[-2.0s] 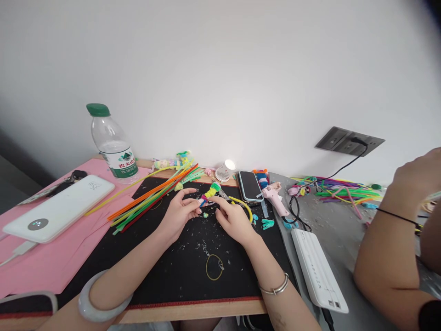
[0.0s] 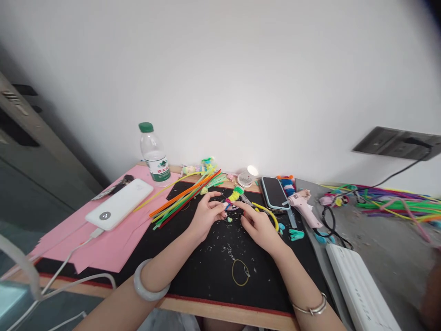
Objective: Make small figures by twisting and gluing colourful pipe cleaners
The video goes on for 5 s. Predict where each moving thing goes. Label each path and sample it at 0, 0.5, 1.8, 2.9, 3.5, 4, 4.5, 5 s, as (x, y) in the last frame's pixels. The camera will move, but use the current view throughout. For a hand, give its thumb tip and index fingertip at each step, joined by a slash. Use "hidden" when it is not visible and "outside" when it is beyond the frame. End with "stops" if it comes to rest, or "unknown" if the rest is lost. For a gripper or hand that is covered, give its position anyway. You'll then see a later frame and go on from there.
multicoloured pipe cleaner figure: (233, 198) (234, 197) (233, 199) (233, 198) (233, 198) (229, 196) (244, 213) (248, 211)
left hand: (229, 204)/(221, 195) (229, 203)/(222, 194) (229, 205)/(222, 194) (230, 205)/(212, 179) (230, 205)/(217, 181) (226, 202)/(213, 180) (238, 218)/(234, 197) (228, 202)/(219, 207)
right hand: (243, 218)/(233, 203) (244, 218)/(234, 204) (244, 221)/(233, 203) (244, 223)/(233, 203) (244, 223)/(234, 203) (245, 219)/(236, 208) (250, 208)/(248, 205) (255, 205)/(251, 205)

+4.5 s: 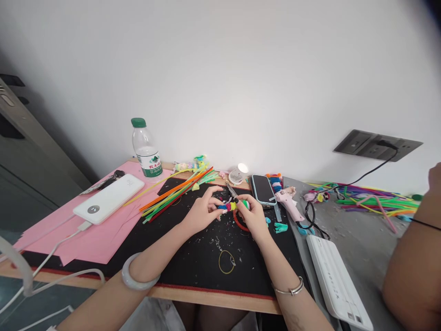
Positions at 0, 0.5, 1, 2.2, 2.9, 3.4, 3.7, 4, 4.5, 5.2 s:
multicoloured pipe cleaner figure: (232, 206) (236, 205) (235, 206) (236, 206) (233, 206) (230, 208) (245, 199) (244, 199) (240, 201) (232, 208)
left hand: (226, 211)/(223, 191) (217, 195)/(208, 201) (216, 195)/(209, 198) (210, 191)/(211, 190) (225, 207)/(228, 206) (230, 215)/(224, 219) (212, 191)/(212, 196) (215, 193)/(211, 195) (209, 186)/(206, 199) (207, 197)/(200, 195)
right hand: (238, 201)/(236, 199) (242, 199)/(240, 199) (242, 201)/(238, 200) (242, 201)/(239, 200) (239, 202)/(238, 199) (236, 204)/(234, 199) (252, 195)/(249, 193) (251, 195)/(249, 194) (247, 196)/(245, 195) (238, 203)/(237, 198)

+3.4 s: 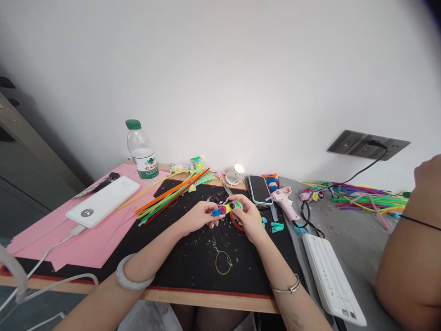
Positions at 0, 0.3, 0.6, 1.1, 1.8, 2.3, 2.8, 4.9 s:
multicoloured pipe cleaner figure: (226, 209) (242, 200) (240, 200) (236, 202) (228, 209) (226, 211) (223, 211) (208, 196)
left hand: (226, 215)/(220, 220) (209, 192)/(209, 197) (211, 194)/(207, 196) (205, 187)/(203, 200) (204, 199)/(196, 196) (209, 196)/(198, 195) (214, 195)/(213, 199) (209, 192)/(206, 190)
right hand: (232, 204)/(230, 200) (248, 195)/(245, 194) (246, 196)/(245, 195) (242, 197)/(241, 196) (235, 204)/(234, 199) (233, 206)/(231, 201) (226, 212)/(230, 205) (235, 204)/(240, 218)

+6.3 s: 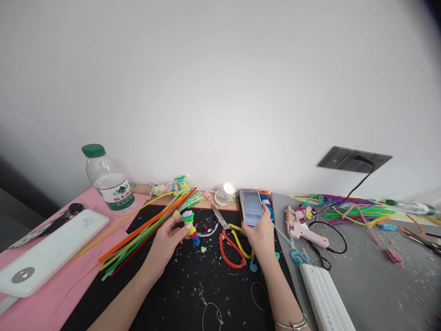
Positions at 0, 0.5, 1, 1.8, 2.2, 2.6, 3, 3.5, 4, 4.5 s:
right hand: (247, 220)/(263, 204) (254, 222)/(265, 206) (263, 215)/(266, 203) (267, 217)/(261, 207) (258, 217)/(267, 204) (259, 217)/(260, 208) (258, 215)/(260, 204) (265, 216)/(260, 208) (263, 214)/(261, 203) (267, 215)/(264, 204)

